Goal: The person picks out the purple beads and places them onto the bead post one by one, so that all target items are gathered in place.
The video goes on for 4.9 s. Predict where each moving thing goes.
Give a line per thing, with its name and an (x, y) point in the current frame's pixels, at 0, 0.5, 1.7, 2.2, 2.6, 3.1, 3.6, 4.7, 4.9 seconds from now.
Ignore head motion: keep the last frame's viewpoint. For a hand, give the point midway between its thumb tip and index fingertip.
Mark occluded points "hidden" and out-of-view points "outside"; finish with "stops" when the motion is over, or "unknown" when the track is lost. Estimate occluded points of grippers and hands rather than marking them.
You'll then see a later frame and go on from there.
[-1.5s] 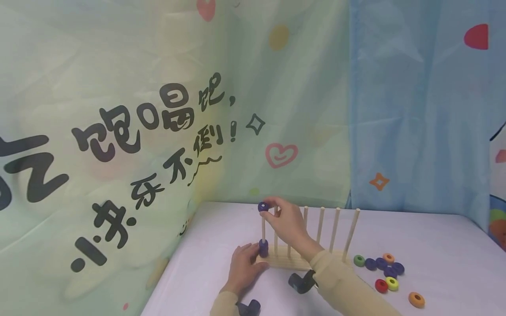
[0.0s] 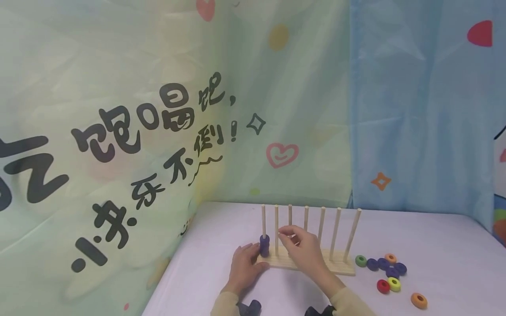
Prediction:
right hand: (285, 231) (303, 241) (341, 256) (346, 257) (355, 258) (376, 261) (392, 264) (407, 270) (408, 270)

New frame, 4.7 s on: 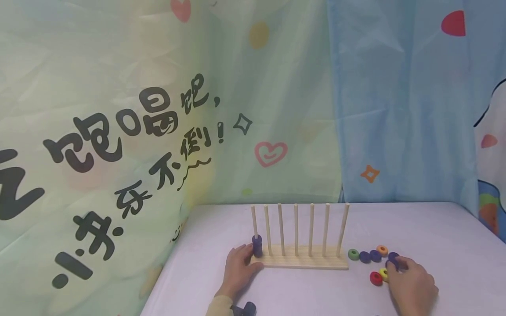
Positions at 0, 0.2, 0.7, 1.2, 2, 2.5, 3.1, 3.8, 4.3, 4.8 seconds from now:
purple wooden bead: (391, 264) (393, 264) (394, 265) (395, 265) (396, 259) (384, 257) (369, 255) (355, 256) (336, 260) (329, 264)
right hand: (399, 259) (399, 260) (400, 261) (400, 265) (401, 257) (388, 254) (372, 251) (356, 252) (337, 255) (331, 259)

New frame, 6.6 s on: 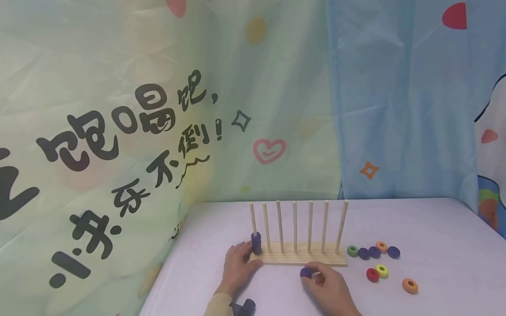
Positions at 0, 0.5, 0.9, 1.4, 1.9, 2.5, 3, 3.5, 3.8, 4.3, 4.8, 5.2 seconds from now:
purple wooden bead: (306, 273) (304, 274) (304, 271) (298, 269) (295, 258) (279, 242) (275, 231) (270, 217) (265, 208) (259, 202) (254, 200) (254, 200)
right hand: (308, 268) (306, 270) (305, 266) (299, 264) (297, 254) (281, 240) (278, 228) (272, 215) (268, 208) (263, 201) (258, 198) (256, 198)

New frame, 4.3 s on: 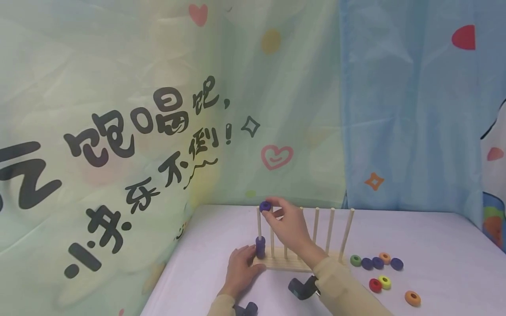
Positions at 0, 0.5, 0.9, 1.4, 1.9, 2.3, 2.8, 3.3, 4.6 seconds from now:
purple wooden bead: (265, 206) (260, 204) (259, 204) (259, 208) (260, 236) stops
right hand: (270, 205) (265, 202) (264, 203) (262, 206) (264, 208) (268, 204) (276, 223) (285, 241) (329, 253)

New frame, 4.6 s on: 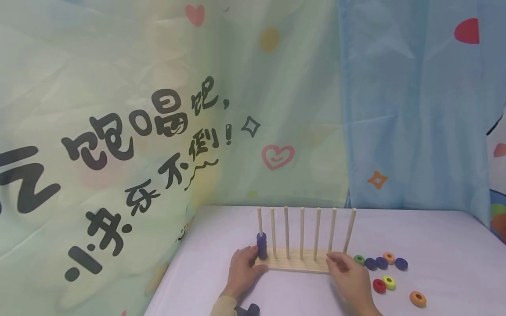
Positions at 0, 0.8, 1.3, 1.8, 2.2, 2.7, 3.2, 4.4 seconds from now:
right hand: (331, 254) (353, 256) (376, 255) (406, 262) (410, 265) (408, 262) (406, 260) (406, 255)

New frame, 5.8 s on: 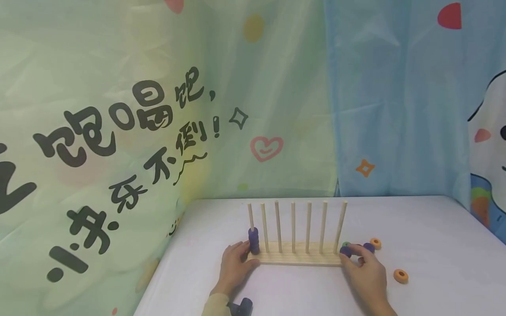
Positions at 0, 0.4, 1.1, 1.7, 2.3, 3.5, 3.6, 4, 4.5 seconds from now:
purple wooden bead: (345, 252) (338, 254) (325, 259) (310, 267) (304, 271) (288, 266) (286, 264) (281, 255) (271, 243)
right hand: (348, 248) (340, 251) (326, 256) (311, 263) (305, 267) (291, 262) (289, 260) (284, 252) (275, 240)

